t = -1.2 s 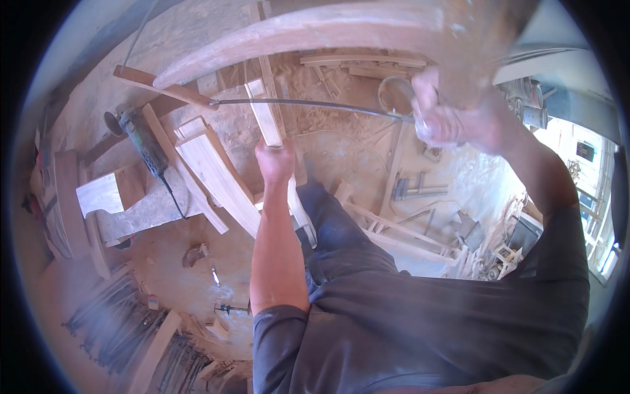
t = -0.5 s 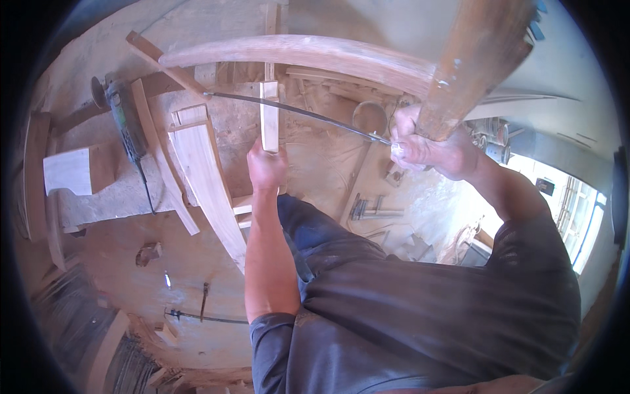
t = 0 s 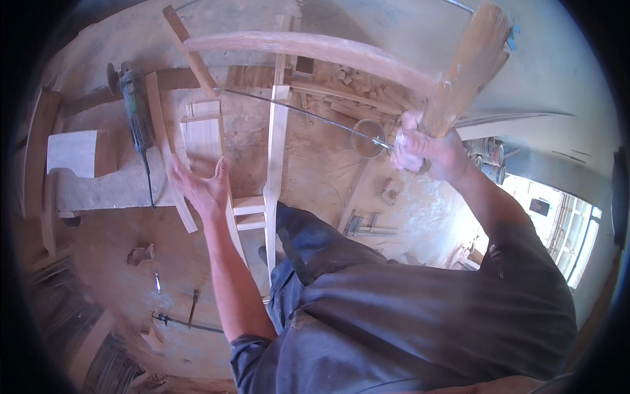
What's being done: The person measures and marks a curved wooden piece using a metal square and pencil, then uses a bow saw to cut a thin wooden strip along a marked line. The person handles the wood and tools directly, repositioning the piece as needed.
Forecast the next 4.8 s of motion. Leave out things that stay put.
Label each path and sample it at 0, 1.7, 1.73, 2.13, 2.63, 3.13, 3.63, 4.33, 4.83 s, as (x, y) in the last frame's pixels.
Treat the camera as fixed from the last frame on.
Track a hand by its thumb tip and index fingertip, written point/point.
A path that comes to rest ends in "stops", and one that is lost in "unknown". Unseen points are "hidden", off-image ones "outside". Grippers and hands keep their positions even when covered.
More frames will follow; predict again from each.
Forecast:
wooden bow saw: (315, 49) (282, 56) (282, 58) (290, 54) (304, 66) (326, 70) (281, 63) (328, 69) (328, 71)
long curved wooden frame: (246, 202) (256, 231) (258, 233) (262, 228) (257, 224) (258, 227) (259, 231) (259, 231) (265, 228)
left hand: (219, 158)/(182, 153) (244, 176)/(212, 192) (244, 176)/(213, 194) (247, 173)/(218, 194) (243, 174)/(209, 195) (236, 180)/(206, 197) (238, 181)/(206, 194) (237, 182)/(203, 193) (236, 182)/(203, 190)
right hand: (401, 138)/(420, 144) (377, 131)/(397, 134) (379, 132)/(398, 135) (389, 138)/(409, 141) (403, 146)/(416, 153) (418, 153)/(427, 158) (385, 138)/(399, 144) (418, 147)/(433, 150) (414, 150)/(428, 151)

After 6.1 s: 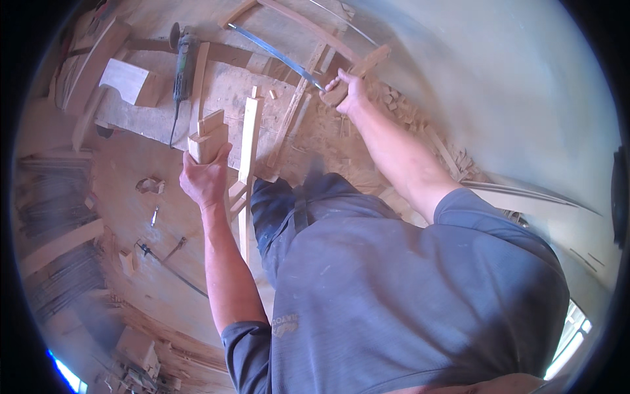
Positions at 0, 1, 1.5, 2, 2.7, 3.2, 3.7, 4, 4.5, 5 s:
long curved wooden frame: (232, 195) (226, 195) (221, 196) (219, 216) (172, 288) (167, 311) (156, 326) (164, 325) (203, 305) (244, 254)
left hand: (227, 146)/(203, 149) (236, 142)/(212, 157) (236, 145)/(214, 148) (230, 226)/(218, 221) (223, 299)/(225, 302) (220, 305)/(221, 300) (211, 314)/(210, 309) (222, 323)/(222, 320) (225, 319)/(233, 317) (186, 302)/(193, 277)
right hand: (340, 70)/(339, 77) (271, 109)/(249, 92) (269, 127)/(259, 114) (229, 141)/(224, 137) (76, 269)/(87, 249) (75, 337)/(77, 325) (58, 329)/(63, 326) (67, 308)/(73, 308) (120, 301)/(126, 296) (171, 285)/(183, 286)

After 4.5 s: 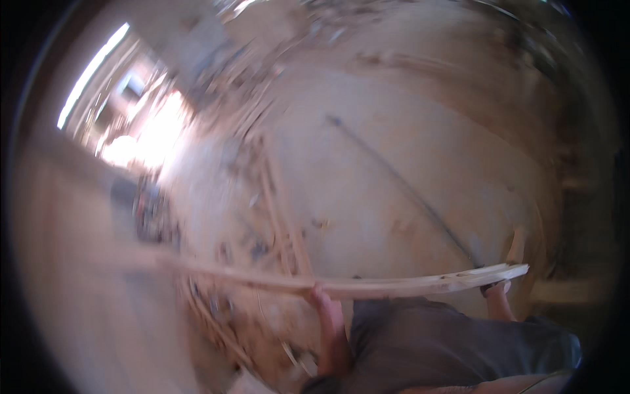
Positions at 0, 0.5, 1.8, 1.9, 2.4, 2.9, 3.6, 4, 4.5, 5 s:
long curved wooden frame: (359, 288) (283, 335) (331, 368) (330, 365) (316, 375) (310, 373) (295, 372) (293, 369) (300, 364) (292, 379)
left hand: (324, 284)/(319, 277) (361, 316)/(342, 334) outside outside outside outside outside outside outside unknown
right hand: (507, 269)/(500, 267) (398, 308)/(386, 300) (350, 313)/(348, 314) (348, 314)/(344, 315) (325, 376)/(325, 374) (305, 385)/(308, 382) (299, 385)/(299, 382) (316, 366)/(316, 359) (343, 362)/(342, 356) (249, 380)/(239, 367)

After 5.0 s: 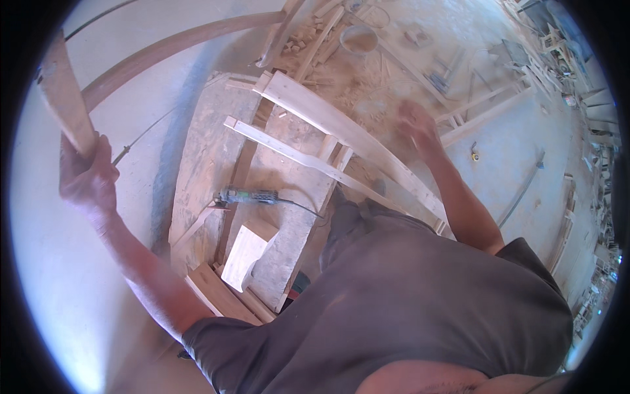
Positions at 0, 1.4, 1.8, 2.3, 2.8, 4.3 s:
wooden bow saw: (172, 46) (293, 72) (286, 81) (283, 87) (283, 85) (276, 77)
long curved wooden frame: (345, 158) (345, 158) (342, 151) (336, 149) (332, 147) (313, 130)
left hand: (106, 136)/(84, 120) (222, 114)/(223, 116) (229, 118)/(233, 119) (227, 122)/(231, 122) (228, 123)/(231, 124) (264, 134)/(251, 135)
right hand: (401, 123)/(404, 102) (335, 138)/(342, 147) (321, 145)/(329, 153) (321, 149)/(328, 156) (324, 147)/(332, 156) (308, 129)/(321, 139)

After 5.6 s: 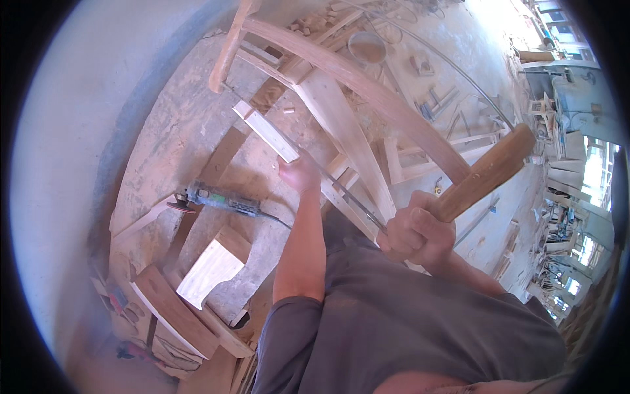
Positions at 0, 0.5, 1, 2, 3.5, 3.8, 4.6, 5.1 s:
wooden bow saw: (359, 81) (352, 76) (339, 66) (306, 58) (333, 70) (292, 55) (316, 57) (296, 57)
long curved wooden frame: (335, 163) (336, 164) (342, 161) (329, 168) (347, 168) (345, 165) (356, 172) (353, 171)
left hand: (298, 151)/(294, 155) (303, 153)/(297, 156) (308, 152)/(298, 152) (303, 156)/(297, 158) (311, 156)/(301, 156) (314, 157)/(304, 156) stops
right hand: (408, 202)/(416, 219) (399, 190)/(409, 211) (398, 165)/(403, 190) (340, 134)/(351, 160) (395, 189)/(400, 202) (333, 129)/(354, 150) (373, 142)/(393, 163) (353, 130)/(361, 143)

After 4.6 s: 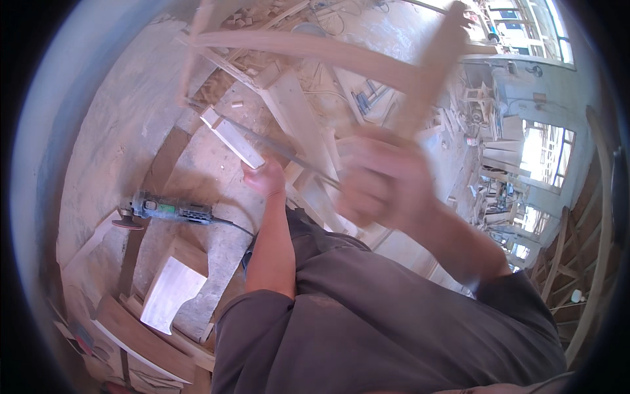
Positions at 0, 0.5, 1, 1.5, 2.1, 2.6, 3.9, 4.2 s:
wooden bow saw: (310, 49) (286, 47) (309, 41) (295, 47) (523, 195) (402, 296) (427, 230) (432, 200)
long curved wooden frame: (300, 165) (298, 164) (299, 166) (301, 167) (285, 164) (311, 189) (319, 180) (348, 198)
left hand: (263, 155)/(252, 156) (263, 157)/(252, 157) (267, 155)/(256, 155) (267, 156)/(254, 156) (258, 148)/(234, 146) (255, 232)/(239, 226) (347, 200)/(329, 198) (370, 182)/(350, 178)
right hand: (367, 143)/(387, 164) (343, 130)/(353, 145) (382, 146)/(380, 150) (371, 140)/(356, 137) (477, 261)/(479, 255) (393, 315)/(395, 315) (424, 243)/(423, 242) (433, 227)/(432, 225)

